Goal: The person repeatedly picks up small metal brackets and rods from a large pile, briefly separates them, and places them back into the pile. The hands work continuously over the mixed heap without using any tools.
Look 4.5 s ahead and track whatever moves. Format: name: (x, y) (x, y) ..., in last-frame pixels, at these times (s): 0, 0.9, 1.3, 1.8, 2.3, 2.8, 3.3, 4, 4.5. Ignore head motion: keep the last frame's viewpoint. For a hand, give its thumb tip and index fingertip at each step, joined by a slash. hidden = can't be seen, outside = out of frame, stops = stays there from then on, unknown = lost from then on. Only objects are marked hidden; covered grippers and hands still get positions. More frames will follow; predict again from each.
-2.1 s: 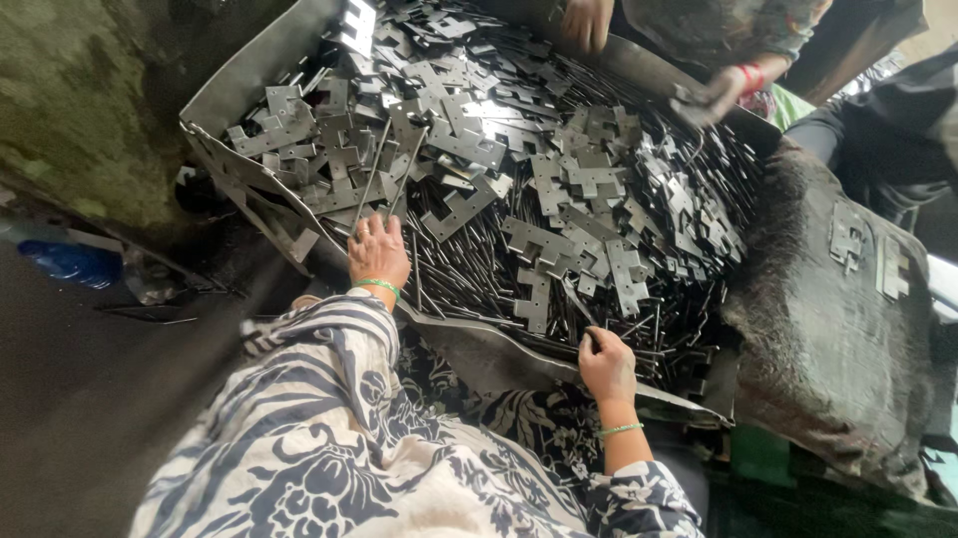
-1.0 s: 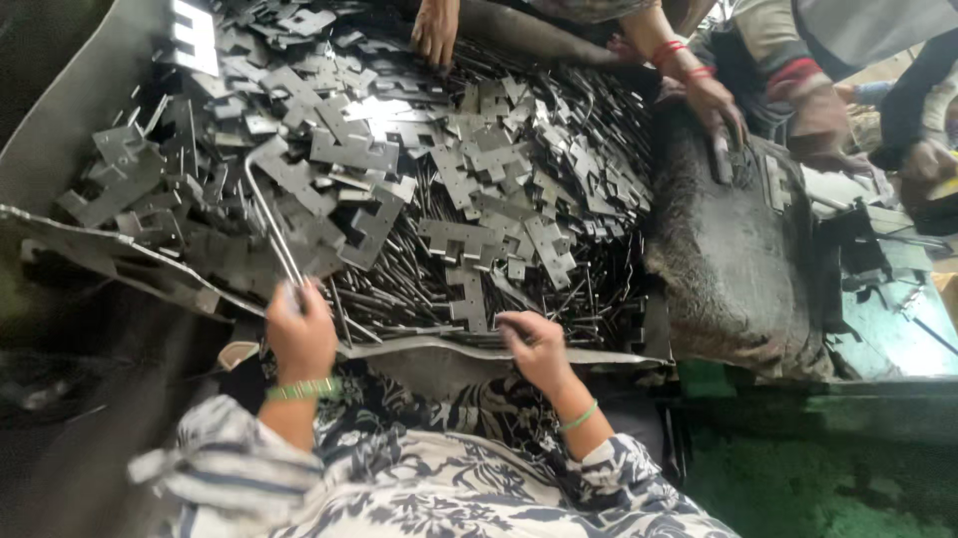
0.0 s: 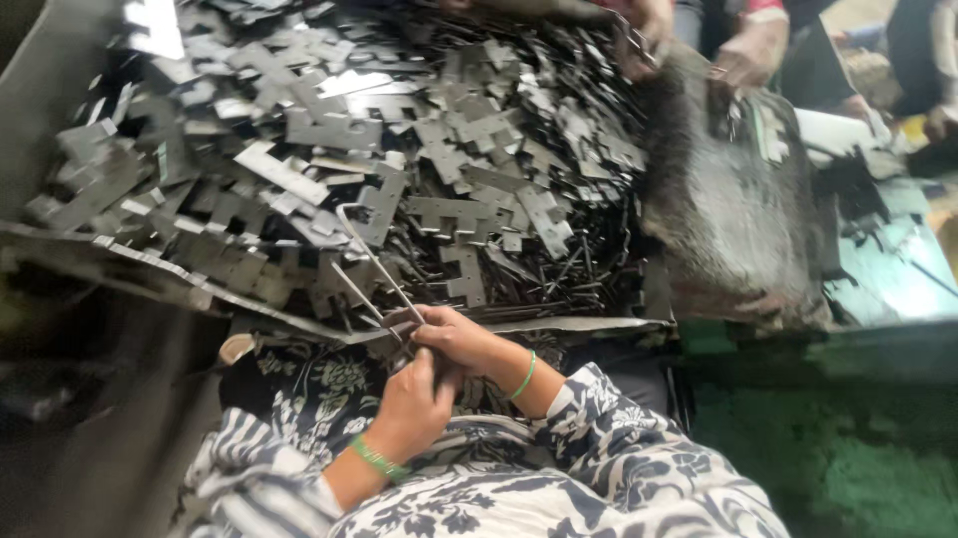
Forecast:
U-shaped metal wire rake: (377, 284) (568, 152) (510, 118) (527, 168) (636, 281) (592, 194) (519, 175) (595, 278) (473, 212)
left hand: (452, 373)/(433, 348) (364, 276)/(335, 249) (369, 276)/(346, 249) (366, 281)/(345, 256) (363, 272)/(347, 253) (513, 359)/(511, 306) (526, 357)/(526, 299) (531, 352)/(528, 294) (462, 278)/(461, 251)
right hand: (413, 338)/(386, 324) (556, 241)/(581, 172) (533, 182)/(548, 147) (576, 225)/(579, 176) (673, 341)/(679, 284) (604, 269)/(626, 212) (583, 213)/(570, 165) (641, 330)/(638, 287) (535, 259)/(553, 207)

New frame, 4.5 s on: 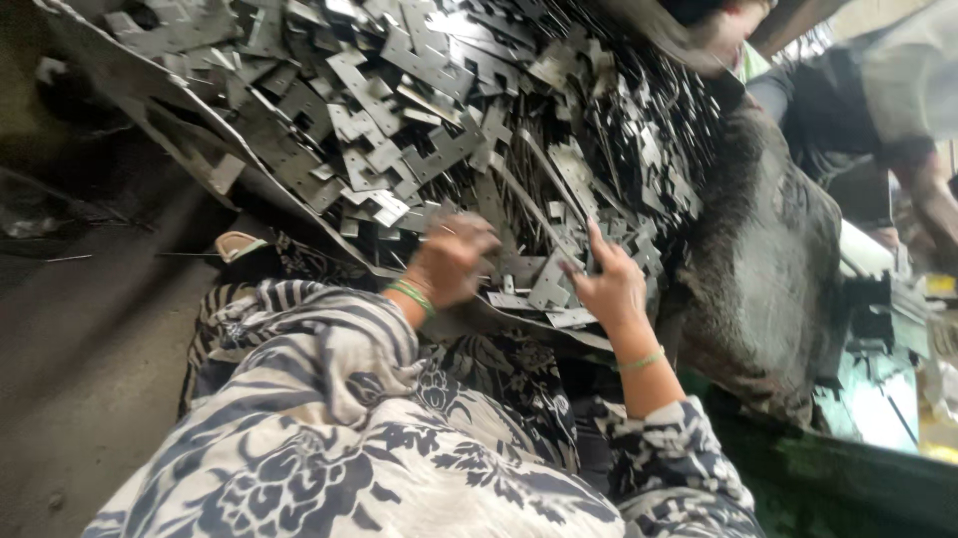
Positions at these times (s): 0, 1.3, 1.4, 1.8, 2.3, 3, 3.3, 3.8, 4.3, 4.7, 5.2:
U-shaped metal wire rake: (542, 202) (413, 74) (406, 116) (484, 121) (381, 111) stops
notched metal hinge plate: hidden hidden hidden hidden hidden (502, 209) (431, 172) (654, 313) (622, 243) (560, 237) (795, 263)
notched metal hinge plate: hidden hidden hidden hidden hidden (517, 245) (607, 228) (628, 330) (586, 260) (521, 255) (791, 270)
notched metal hinge plate: hidden hidden hidden hidden hidden hidden hidden (518, 219) (478, 240) (515, 250) (789, 266)
left hand: (487, 264)/(495, 238) (443, 218)/(401, 136) (438, 225)/(403, 141) (445, 232)/(401, 141) (429, 254)/(445, 214) (449, 228)/(445, 216) (374, 135)/(389, 132) (500, 239)/(486, 219) (485, 210)/(492, 215) (515, 277)/(500, 255) (393, 235)/(395, 226)
right hand: (561, 267)/(592, 223) (470, 176)/(472, 123) (466, 215)/(471, 156) (494, 215)/(500, 172) (507, 196)/(522, 158) (513, 257)/(510, 244) (635, 228)/(631, 219) (638, 315)/(634, 303) (568, 285)/(580, 255) (517, 295)/(519, 258) (773, 289)/(804, 270)

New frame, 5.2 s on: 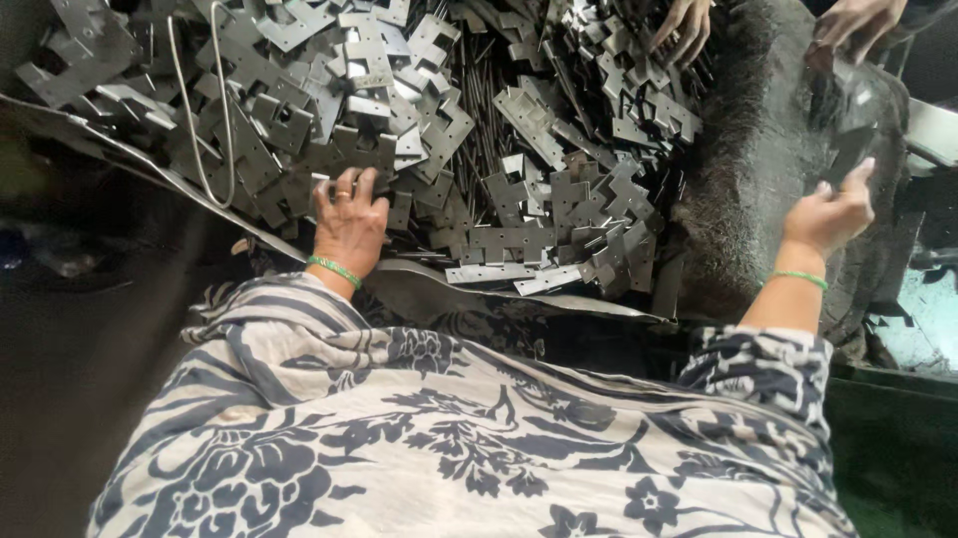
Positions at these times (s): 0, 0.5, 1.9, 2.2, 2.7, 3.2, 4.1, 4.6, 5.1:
notched metal hinge plate: (849, 157) (776, 198) (776, 198) hidden hidden hidden hidden hidden hidden
notched metal hinge plate: (849, 161) (776, 189) hidden hidden hidden hidden hidden hidden hidden
notched metal hinge plate: (846, 157) (770, 185) hidden hidden hidden hidden hidden hidden hidden
notched metal hinge plate: (356, 187) (339, 171) (523, 193) (794, 135) (754, 186) (754, 186) hidden hidden hidden
notched metal hinge plate: hidden hidden hidden (383, 147) (388, 127) (588, 174) (507, 221) (832, 162) (787, 203)
left hand: (380, 217)/(379, 208) (359, 163)/(365, 147) (494, 212)/(469, 193) (403, 158)/(368, 146) (406, 151)/(412, 126) (451, 254)/(455, 246) (532, 221)/(491, 208) (379, 204)/(374, 163) (423, 153)/(421, 152)
right hand: (830, 186)/(869, 155) (503, 201)/(535, 179) (546, 226)/(546, 188) (762, 193)/(798, 148) (535, 208)/(561, 166) (628, 169)/(647, 171) (538, 263)/(544, 218) (814, 187)/(832, 153) (565, 200)/(570, 156)

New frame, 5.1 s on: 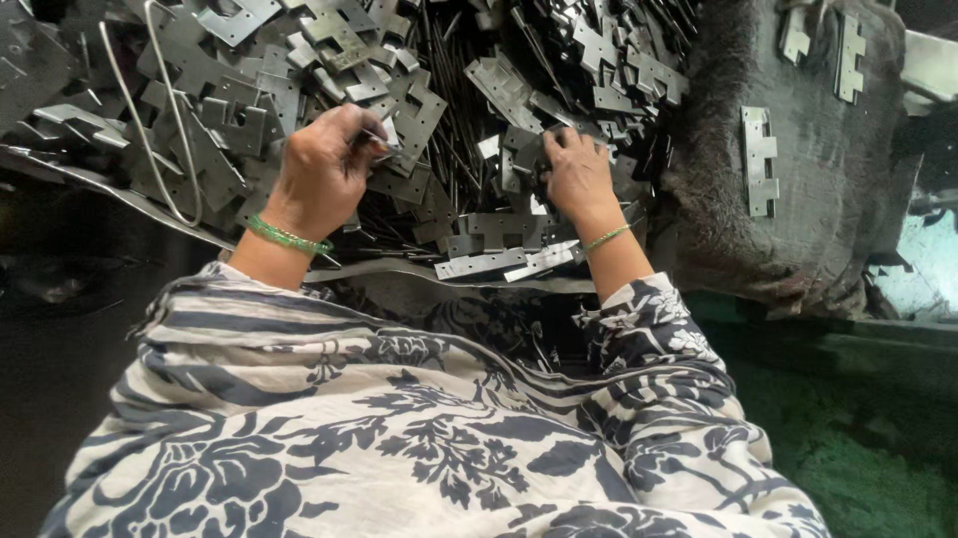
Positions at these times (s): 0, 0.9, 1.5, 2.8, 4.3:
notched metal hinge plate: (371, 138) (647, 188) (497, 204) (763, 159) hidden
notched metal hinge plate: hidden hidden hidden (193, 152) (571, 201)
left hand: (384, 142)/(383, 141) (455, 159)/(464, 153) (494, 163)/(499, 178) (183, 142)/(180, 141) (407, 238)/(407, 237)
right hand: (545, 178)/(547, 132) (649, 186)/(653, 168) (515, 236)/(504, 181) (440, 135)/(401, 108) (614, 170)/(618, 167)

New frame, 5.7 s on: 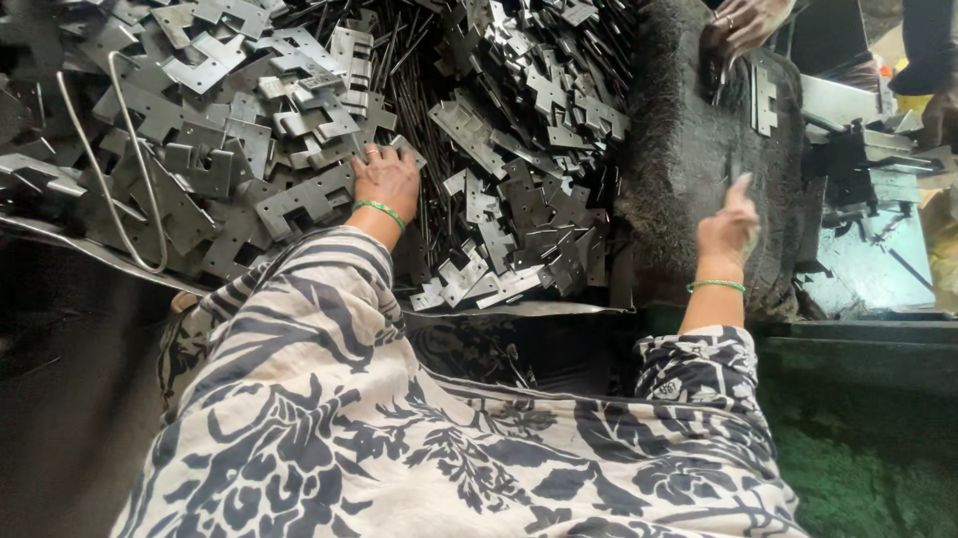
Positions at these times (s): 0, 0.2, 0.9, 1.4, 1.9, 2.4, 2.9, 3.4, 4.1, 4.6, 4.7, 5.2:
notched metal hinge plate: (737, 187) (707, 208) (707, 208) (707, 208) hidden hidden hidden hidden hidden hidden hidden hidden
notched metal hinge plate: (401, 154) (386, 152) (239, 161) (495, 192) (540, 220) (430, 258) (733, 162) (709, 193) hidden hidden hidden hidden
notched metal hinge plate: hidden hidden hidden (365, 253) (376, 237) (419, 248) (730, 164) (712, 196) hidden hidden hidden hidden
notched metal hinge plate: hidden hidden hidden hidden (304, 194) (304, 194) (303, 195) (330, 195) (134, 156) (502, 199) (523, 206) (406, 245)
notched metal hinge plate: hidden hidden hidden hidden hidden hidden hidden hidden hidden (377, 237) (383, 244) (399, 241)
left hand: (402, 187)/(401, 143) (400, 207)/(398, 139) (160, 121)/(221, 122) (368, 254)/(371, 251) (373, 233)/(384, 226) (422, 221)/(448, 230) (368, 215)/(373, 208) (333, 195)/(330, 187) (244, 172)/(217, 131) (381, 243)/(384, 239) (384, 247)/(395, 232) (383, 217)/(411, 217)
right hand: (718, 213)/(747, 172) (657, 193)/(674, 175) (416, 231)/(410, 204) (524, 200)/(521, 191) (565, 254)/(554, 229) (448, 294)/(448, 252) (718, 196)/(735, 174) (473, 218)/(476, 199) (401, 178)/(397, 151) (521, 216)/(520, 193) (537, 218)/(534, 192) (430, 278)/(422, 233)

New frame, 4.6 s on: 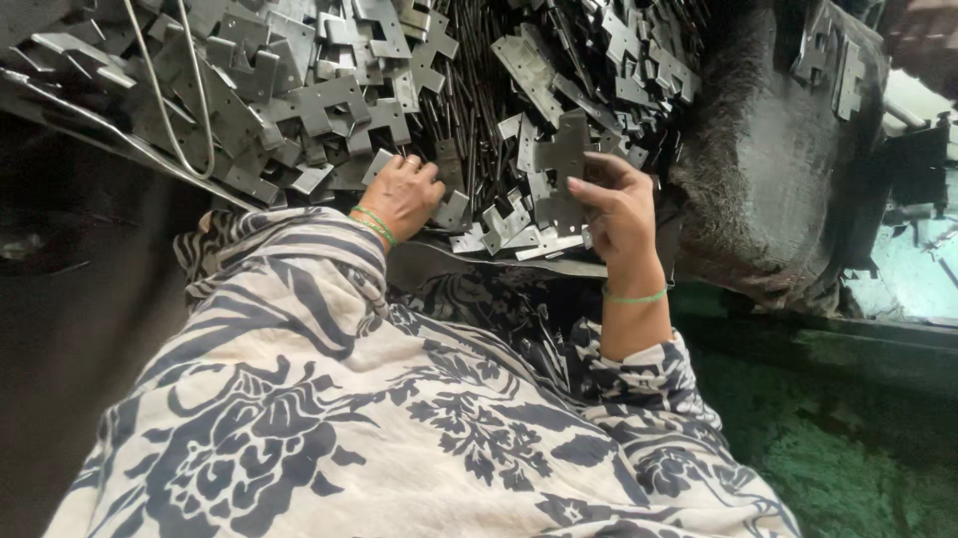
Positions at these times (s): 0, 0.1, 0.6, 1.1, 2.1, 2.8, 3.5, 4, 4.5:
notched metal hinge plate: (563, 167) (584, 177) (460, 203) (761, 150) (776, 186) (776, 186) hidden hidden hidden
notched metal hinge plate: (422, 191) (429, 200) (452, 199) (757, 155) (779, 189) (779, 189) hidden hidden hidden
notched metal hinge plate: hidden hidden hidden hidden (321, 68) (585, 209) (479, 222) (818, 152) (762, 165)
notched metal hinge plate: hidden hidden hidden hidden hidden (479, 147) (461, 193) (814, 155) (765, 168)
left hand: (423, 198)/(427, 194) (427, 203)/(440, 188) (434, 171)/(462, 174) (412, 160)/(399, 105) (341, 128)/(330, 53) (462, 137)/(469, 131) (449, 169)/(495, 203) (396, 139)/(404, 101) (394, 116)/(402, 111)
right hand: (576, 188)/(579, 163) (593, 193)/(592, 164) (477, 241)/(479, 193) (739, 185)/(765, 153) (526, 157)/(524, 131) (574, 256)/(571, 217) (475, 249)/(470, 187) (796, 179)/(841, 131) (477, 197)/(490, 168)

